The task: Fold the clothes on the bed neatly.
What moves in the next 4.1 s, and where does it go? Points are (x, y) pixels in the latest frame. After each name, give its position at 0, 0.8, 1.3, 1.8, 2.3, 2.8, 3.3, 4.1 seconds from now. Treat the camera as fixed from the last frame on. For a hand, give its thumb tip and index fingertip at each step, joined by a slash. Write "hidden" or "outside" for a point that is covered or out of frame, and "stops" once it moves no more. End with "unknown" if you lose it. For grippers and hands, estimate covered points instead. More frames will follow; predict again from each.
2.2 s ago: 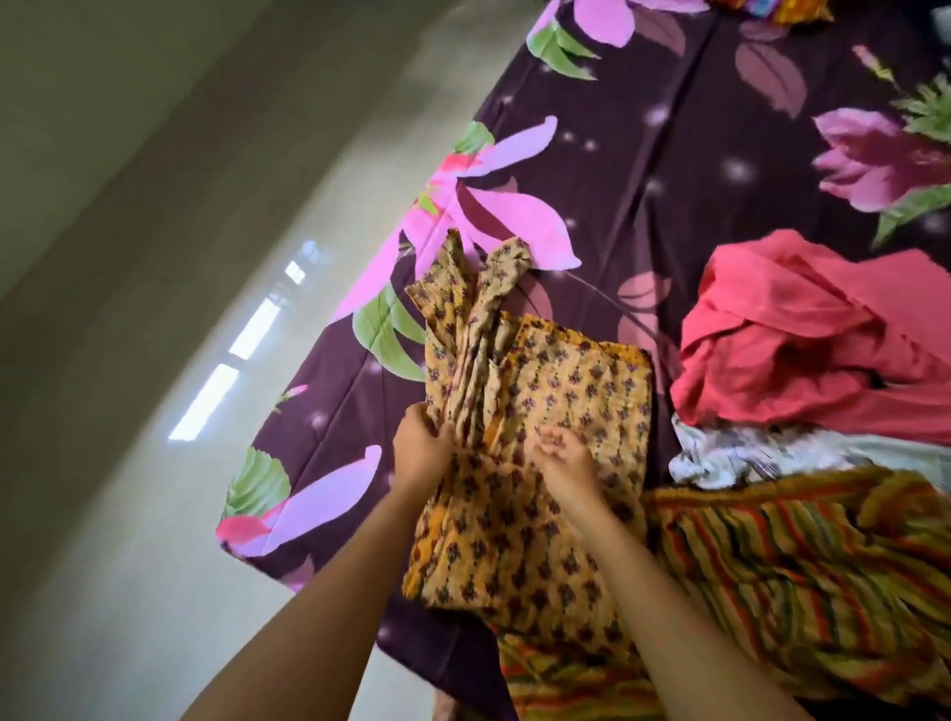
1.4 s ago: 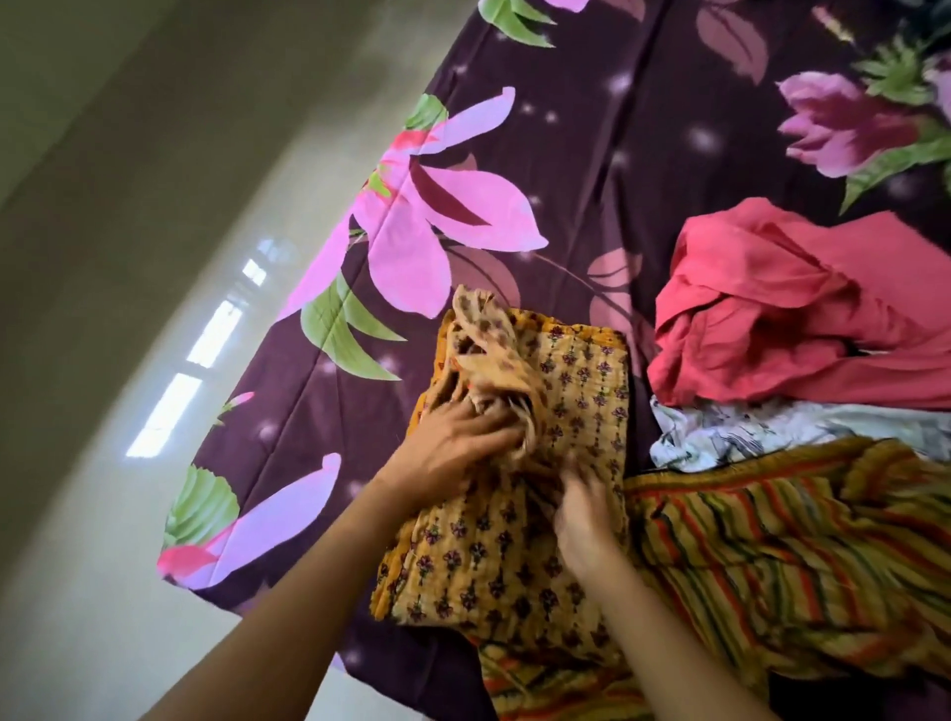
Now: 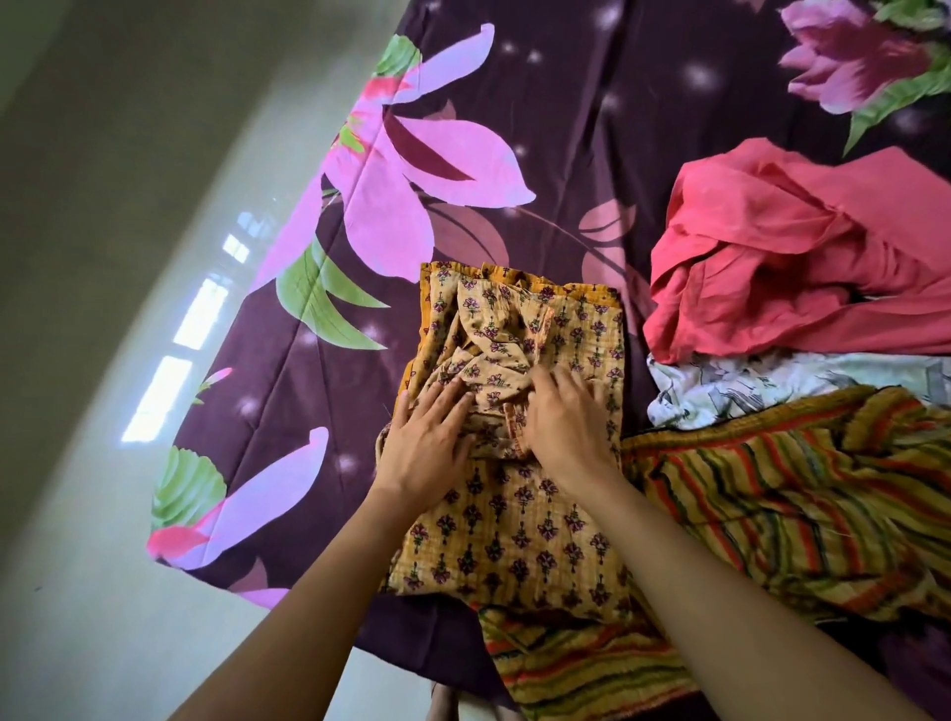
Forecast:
mustard yellow printed garment: (510, 443) (513, 446) (510, 443) (515, 471) (528, 656) (504, 503) (493, 499) hidden
left hand: (475, 432)/(468, 387) (472, 432)/(472, 376) (482, 533)/(477, 473) (425, 570)/(451, 510) (400, 601)/(416, 595) (469, 529)/(454, 490) (495, 501)/(482, 496) outside/(596, 532)
right hand: (533, 398)/(531, 364) (506, 408)/(504, 390) (514, 538)/(516, 488) (570, 582)/(533, 516) (637, 638)/(590, 626) (523, 432)/(515, 408) (469, 448)/(496, 401) outside/(909, 627)

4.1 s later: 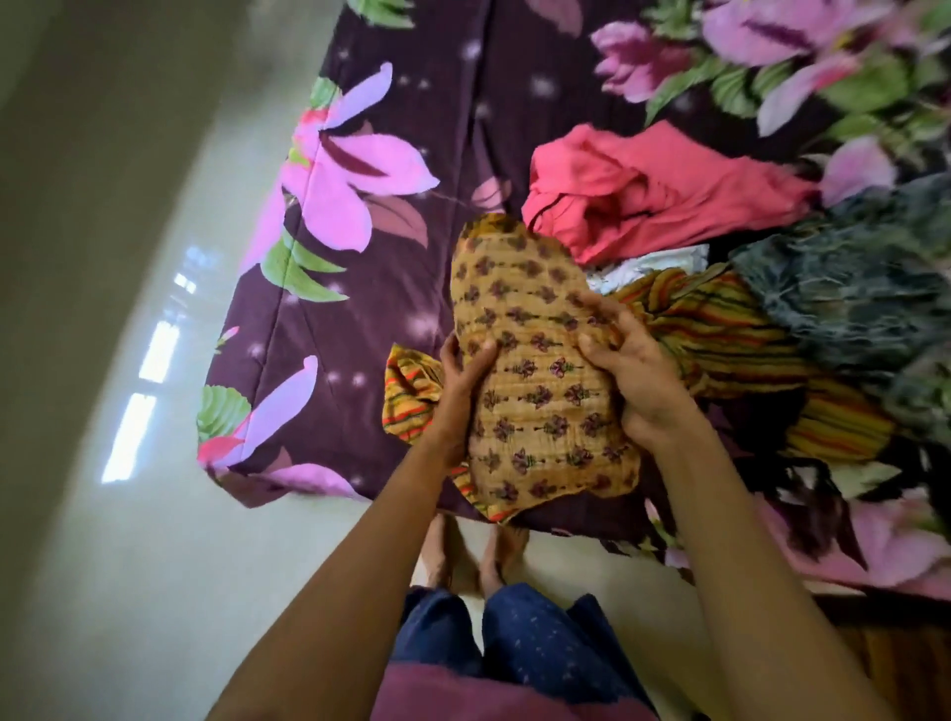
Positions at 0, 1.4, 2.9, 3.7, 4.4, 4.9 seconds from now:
mustard yellow printed garment: (538, 372) outside outside outside outside hidden
grey leaf-print garment: (859, 294) (859, 294) (859, 294) (851, 291) (820, 289) (883, 251)
left hand: (508, 347)/(473, 330) outside outside (936, 368)/(930, 350) (891, 337)/(882, 321) outside
right hand: (571, 339)/(569, 302) outside outside outside (909, 396)/(888, 362) outside

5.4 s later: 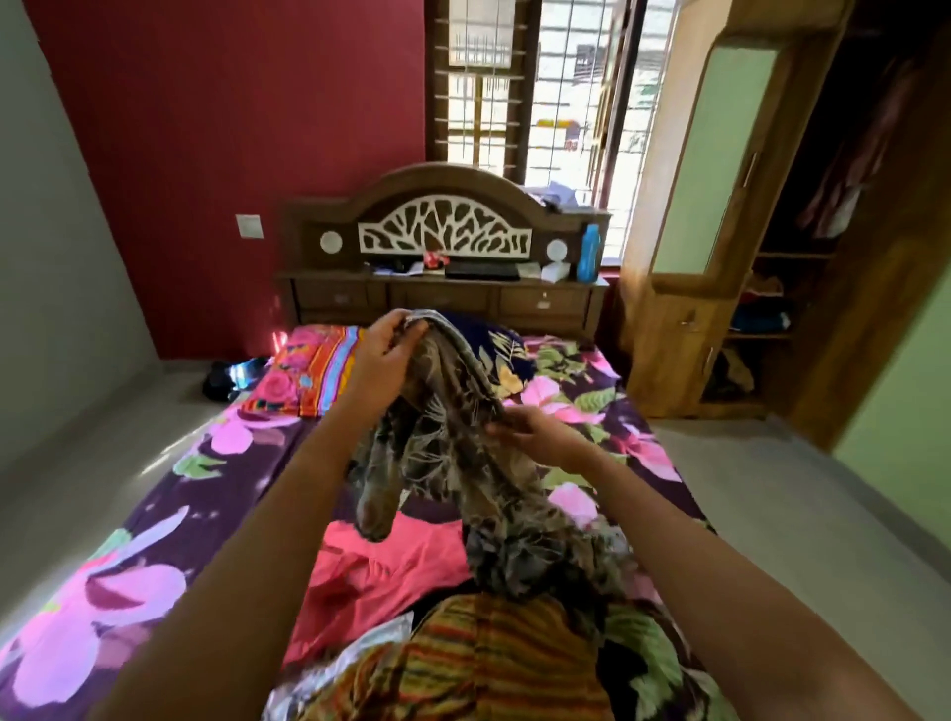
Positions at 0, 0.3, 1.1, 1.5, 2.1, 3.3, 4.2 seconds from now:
grey leaf-print garment: (468, 461) (487, 465) (480, 475) (476, 497) (489, 498) (449, 481) (448, 453)
left hand: (422, 324)/(431, 324) (474, 391)/(476, 323) (460, 382)/(459, 318) (415, 277)/(433, 269) (454, 342)/(436, 339) (413, 303)/(440, 317) (365, 254)/(402, 277)
right hand: (490, 429)/(486, 433) (492, 358)/(491, 356) (498, 332)/(493, 343) (495, 418)/(487, 372) (463, 297)/(483, 284) (507, 312)/(509, 311) (588, 358)/(570, 359)

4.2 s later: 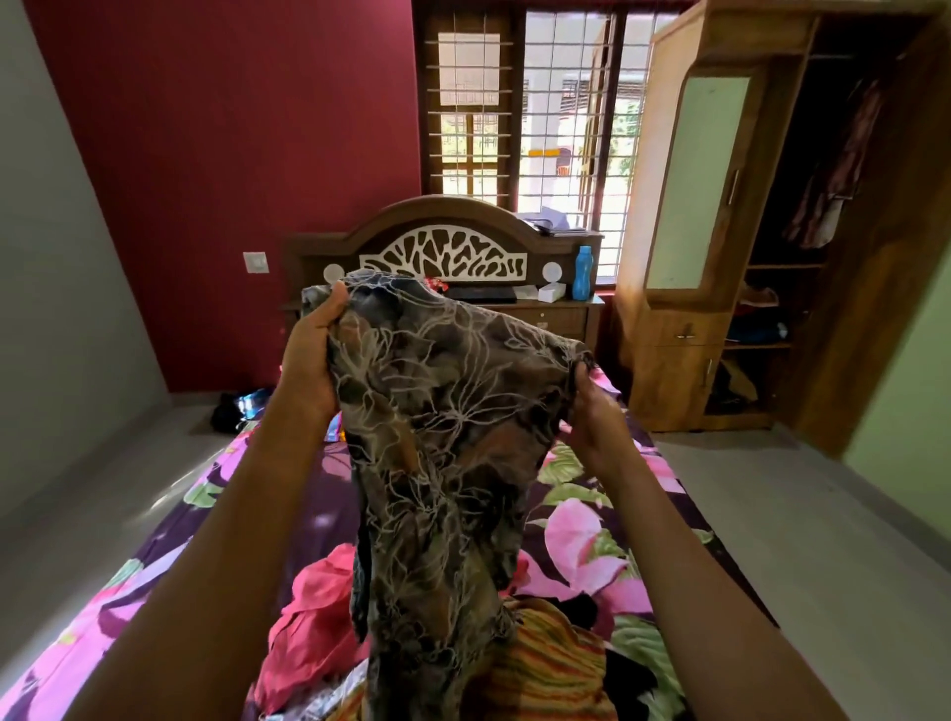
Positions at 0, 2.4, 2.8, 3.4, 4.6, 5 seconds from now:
grey leaf-print garment: (446, 468) hidden (472, 463) (441, 445) (516, 469) (461, 455)

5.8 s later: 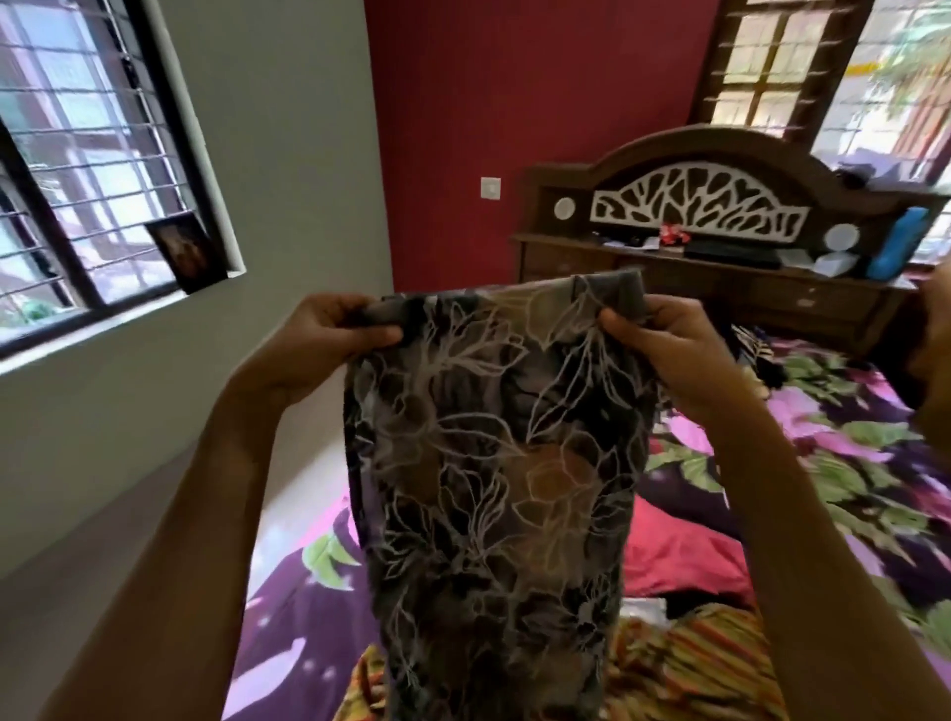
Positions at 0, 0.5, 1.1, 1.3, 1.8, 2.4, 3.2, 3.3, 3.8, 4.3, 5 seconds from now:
grey leaf-print garment: (498, 491) (396, 390) (418, 504) (421, 548) (420, 611) (421, 606) (433, 580) (433, 578) (436, 590) (433, 577) (433, 595)
left hand: (405, 352)/(408, 327) (338, 300)/(345, 294) (346, 572)/(354, 566) (336, 672)/(339, 670) outside (383, 574)/(378, 575) (432, 534)/(431, 515) (450, 543)/(465, 522) (418, 550)/(415, 535) (421, 529)/(419, 524) (434, 577)/(434, 574)
right hand: (601, 322)/(590, 325) (468, 301)/(461, 290) (482, 589)/(470, 567) (481, 668)/(465, 660) outside (419, 564)/(425, 565) (458, 552)/(458, 550) (477, 543)/(479, 546) (452, 575)/(457, 562) (438, 519)/(440, 516) (468, 560)/(475, 540)

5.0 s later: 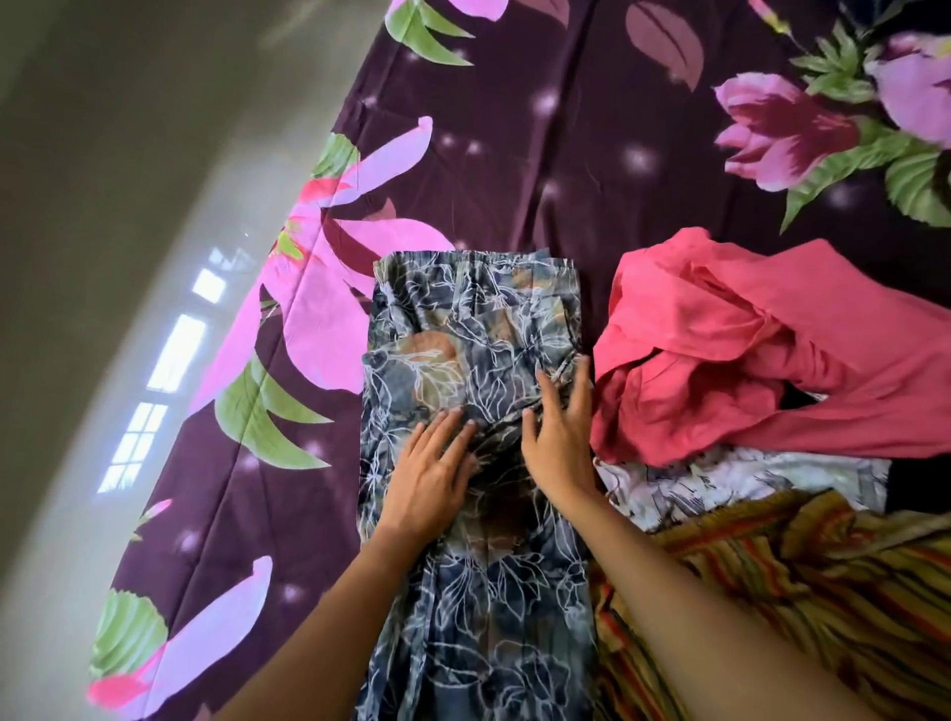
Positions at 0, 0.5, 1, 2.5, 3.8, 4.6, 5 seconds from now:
grey leaf-print garment: (475, 476) (474, 480) (473, 515) (475, 424) (481, 496) (477, 492) (485, 563)
left hand: (475, 454)/(468, 429) (422, 634)/(453, 574) outside (406, 598)/(440, 526) (457, 528)/(422, 469) (454, 633)/(462, 534) (434, 632)/(441, 596)
right hand: (529, 409)/(537, 369) (540, 575)/(532, 526) outside/(511, 712) (558, 600)/(520, 530) (518, 628)/(508, 525) (553, 590)/(495, 518) (561, 639)/(501, 569)

